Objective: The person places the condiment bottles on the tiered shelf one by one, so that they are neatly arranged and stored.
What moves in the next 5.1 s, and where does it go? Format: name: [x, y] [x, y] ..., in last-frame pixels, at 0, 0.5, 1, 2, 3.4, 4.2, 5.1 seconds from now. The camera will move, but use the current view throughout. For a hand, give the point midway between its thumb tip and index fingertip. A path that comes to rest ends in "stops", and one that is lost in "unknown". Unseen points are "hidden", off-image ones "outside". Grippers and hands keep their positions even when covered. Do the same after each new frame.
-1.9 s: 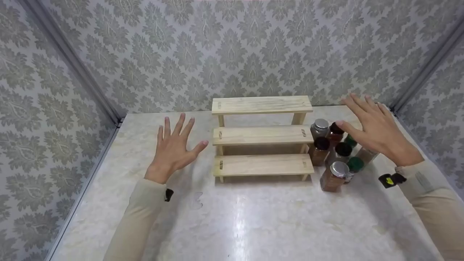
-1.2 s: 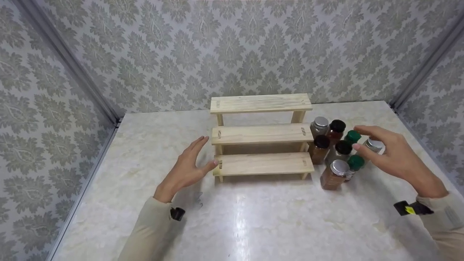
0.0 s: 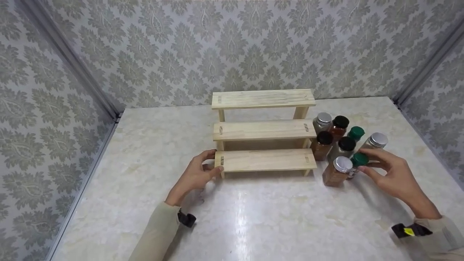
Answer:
small green-capped bottle of red spice: [356, 164] [368, 151] [357, 122] [293, 92] [231, 84] stops
right hand: [354, 158] [369, 143] [359, 113] [290, 78] [224, 71] [235, 68] [297, 108]

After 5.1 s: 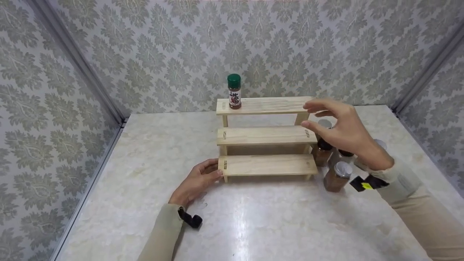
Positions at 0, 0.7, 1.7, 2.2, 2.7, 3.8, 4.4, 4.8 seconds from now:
silver-capped jar of brown spice: [337, 177] [337, 177] [336, 177] [338, 172] [339, 156] [296, 109] [266, 94] [255, 89]
right hand: [298, 114] [331, 150] [335, 169] [338, 163] [338, 146] [293, 96] [261, 80] [248, 75]

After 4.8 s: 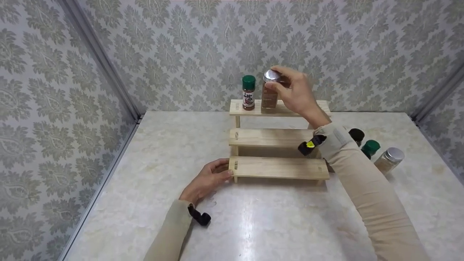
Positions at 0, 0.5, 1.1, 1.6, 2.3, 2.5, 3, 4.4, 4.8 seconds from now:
silver-capped jar of pale beige spice: [388, 162] [388, 162] [388, 162] [388, 162] [388, 162] [388, 162] [388, 162] [384, 162] [393, 149]
right hand: [263, 76] [260, 78] [269, 74] [303, 78] [360, 96] [373, 106] [386, 128] [385, 151] [393, 137]

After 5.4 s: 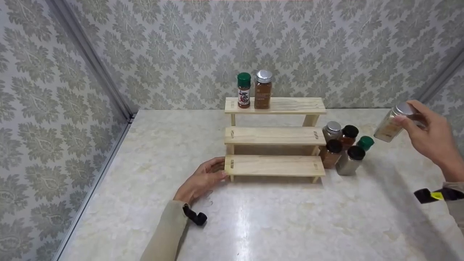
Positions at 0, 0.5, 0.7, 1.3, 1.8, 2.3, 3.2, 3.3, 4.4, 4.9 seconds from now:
silver-capped jar of pale beige spice: [393, 123] [370, 101] [355, 95] [318, 85] [297, 88] [292, 90] stops
right hand: [394, 107] [368, 86] [351, 81] [311, 73] [292, 74] [287, 76] [301, 77] [304, 79] [345, 134] [348, 148]

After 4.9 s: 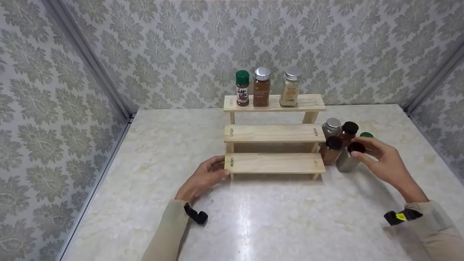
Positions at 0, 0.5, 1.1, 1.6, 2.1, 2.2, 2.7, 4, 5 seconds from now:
black-capped jar of gray-green spice: [350, 157] [351, 158] [361, 145] [364, 129] [358, 107] [355, 97] [331, 83] [310, 87] [311, 86]
right hand: [348, 144] [349, 146] [361, 135] [364, 116] [359, 93] [355, 82] [328, 67] [311, 70] [356, 104]

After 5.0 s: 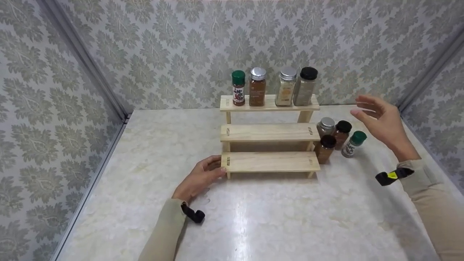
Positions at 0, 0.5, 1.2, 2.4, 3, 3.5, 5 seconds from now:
small green-capped bottle with white and green label: [353, 144] [353, 144] [353, 145] [357, 126] [323, 114] [298, 107] [241, 122]
right hand: [349, 103] [353, 126] [352, 136] [358, 117] [325, 105] [298, 96] [237, 112]

